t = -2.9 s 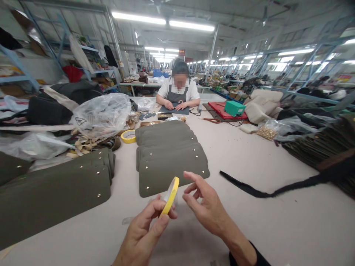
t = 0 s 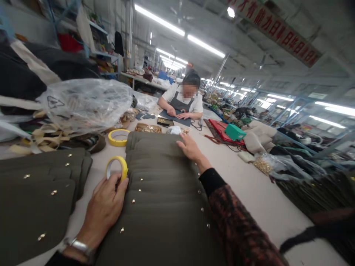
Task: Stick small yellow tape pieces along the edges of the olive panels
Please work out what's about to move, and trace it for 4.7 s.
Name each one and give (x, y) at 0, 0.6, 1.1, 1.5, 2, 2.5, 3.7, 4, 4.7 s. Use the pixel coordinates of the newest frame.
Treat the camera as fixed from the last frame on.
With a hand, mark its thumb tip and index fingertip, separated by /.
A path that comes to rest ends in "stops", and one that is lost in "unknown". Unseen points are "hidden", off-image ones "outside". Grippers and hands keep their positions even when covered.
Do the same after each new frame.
narrow yellow tape roll: (116, 170) (113, 173) (113, 178) (126, 181) outside hidden outside outside outside
fanned stack of olive panels: (164, 191) (159, 201) (158, 205) (163, 206) (170, 215) stops
left hand: (126, 181)/(125, 180) (121, 183)/(120, 186) (122, 185)/(121, 186) (133, 196)/(131, 192) outside unknown
right hand: (175, 144)/(178, 136) (166, 162)/(172, 150) (170, 165)/(172, 154) (201, 183)/(203, 172) outside/(222, 250) unknown

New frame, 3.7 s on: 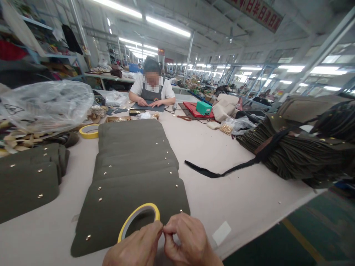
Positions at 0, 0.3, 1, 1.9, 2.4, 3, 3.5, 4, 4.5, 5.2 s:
narrow yellow tape roll: (139, 225) (152, 212) (147, 203) (147, 203) (148, 204) (147, 220) (154, 210) (150, 204) (149, 204) (138, 208)
small yellow tape piece: hidden (172, 218) (182, 213) (180, 212) hidden hidden hidden (176, 252) stops
small yellow tape piece: hidden hidden hidden hidden hidden hidden (179, 199) (178, 191) (178, 189) hidden
right hand: (174, 231)/(166, 239) (174, 215)/(175, 219) (185, 211)/(183, 217) (183, 214)/(184, 221) (184, 213)/(182, 221) (167, 229)/(162, 233) (178, 199)/(178, 203) (180, 190)/(176, 193) (181, 192)/(179, 196) (179, 208)/(178, 211)

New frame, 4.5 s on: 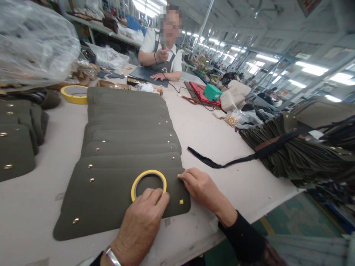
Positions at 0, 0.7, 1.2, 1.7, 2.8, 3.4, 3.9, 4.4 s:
narrow yellow tape roll: (149, 188) (139, 196) (140, 209) (153, 204) (137, 200) (137, 200) (137, 199) (142, 211)
small yellow tape piece: (179, 176) hidden hidden hidden (180, 206) stops
small yellow tape piece: hidden hidden hidden (176, 209) (176, 185) (176, 187) hidden hidden
left hand: (159, 204)/(166, 203) (154, 209)/(160, 197) (155, 222)/(158, 199) (167, 221)/(171, 222) (154, 214)/(158, 212) (152, 214)/(158, 213) (151, 216)/(160, 209) (158, 223)/(157, 195)
right hand: (184, 181)/(181, 183) (181, 196)/(180, 199) (162, 218)/(157, 220) (177, 198)/(174, 201) (179, 183)/(178, 188) (183, 185)/(179, 187) (178, 183)/(176, 188) (168, 214)/(160, 210)

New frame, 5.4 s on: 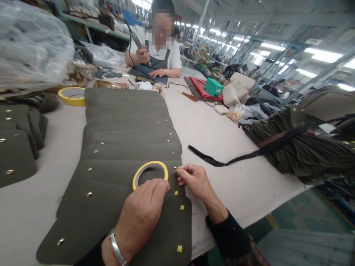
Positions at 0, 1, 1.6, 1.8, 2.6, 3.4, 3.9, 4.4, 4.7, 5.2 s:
narrow yellow tape roll: (150, 178) (143, 183) (148, 178) (150, 183) (146, 188) (138, 174) (139, 173) (140, 174) (138, 175) (146, 180)
small yellow tape piece: hidden hidden hidden hidden (170, 192) (174, 179) (173, 181) (171, 182) hidden hidden
left hand: (166, 191)/(168, 192) (164, 189)/(161, 188) (161, 186)/(167, 180) (160, 193)/(167, 176) (164, 201)/(167, 203) (155, 184)/(157, 184) (154, 184)/(157, 184) (156, 185)/(158, 183) (157, 183)/(158, 182) (159, 189)/(164, 169)
right hand: (177, 169)/(177, 173) (176, 168)/(174, 170) (180, 176)/(175, 175) (175, 186)/(167, 183) (173, 196)/(170, 200) (177, 177)/(178, 179) (176, 178)/(174, 183) (174, 183)/(175, 186) (174, 178)/(173, 182) (173, 185)/(166, 178)

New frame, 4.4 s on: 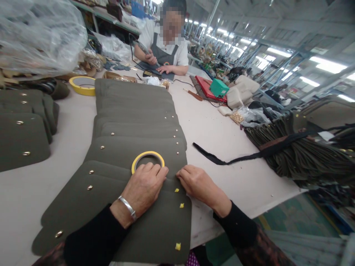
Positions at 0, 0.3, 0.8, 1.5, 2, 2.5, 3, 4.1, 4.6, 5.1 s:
narrow yellow tape roll: (148, 166) (148, 166) (158, 170) (159, 165) (158, 163) (156, 164) (147, 170) (157, 166) (159, 161) (154, 163)
small yellow tape piece: hidden hidden hidden (184, 169) (183, 157) (183, 174) stops
small yellow tape piece: hidden hidden hidden hidden hidden hidden hidden (170, 173) (182, 160) (180, 162)
left hand: (164, 177)/(164, 175) (165, 174)/(165, 174) (169, 179)/(175, 161) (173, 174)/(172, 178) (167, 177)/(171, 179) (165, 178)/(170, 180) (159, 178)/(162, 180) (169, 178)/(174, 168) (171, 173)/(173, 176) (163, 177)/(167, 179)
right hand: (180, 176)/(180, 180) (179, 172)/(178, 176) (182, 177)/(176, 170) (180, 172)/(178, 175) (183, 160)/(181, 163) (183, 157)/(183, 150) (178, 157)/(178, 160) (178, 177)/(172, 179) (183, 158)/(183, 161) (182, 161)/(180, 164)

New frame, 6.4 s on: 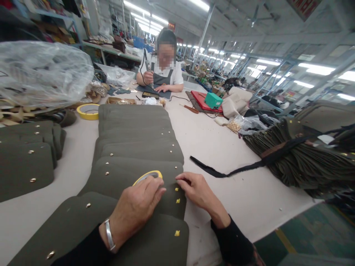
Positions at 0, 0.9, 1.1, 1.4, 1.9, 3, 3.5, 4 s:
narrow yellow tape roll: (148, 182) (149, 178) (152, 172) (149, 170) (151, 172) (150, 172) (150, 169) (153, 172)
small yellow tape piece: hidden (167, 182) (169, 176) (165, 173) (175, 168) (174, 167) hidden hidden
left hand: (161, 191)/(163, 187) (161, 186)/(166, 188) (163, 181)/(167, 183) (160, 178)/(163, 179) (161, 184)/(163, 186) (164, 179)/(162, 183) (161, 175)/(166, 172) (164, 181)/(169, 169)
right hand: (179, 182)/(174, 184) (172, 184)/(169, 187) (170, 178)/(169, 181) (165, 175)/(165, 177) (176, 167)/(177, 171) (176, 165)/(176, 168) (179, 171)/(175, 169) (173, 180)/(167, 182)

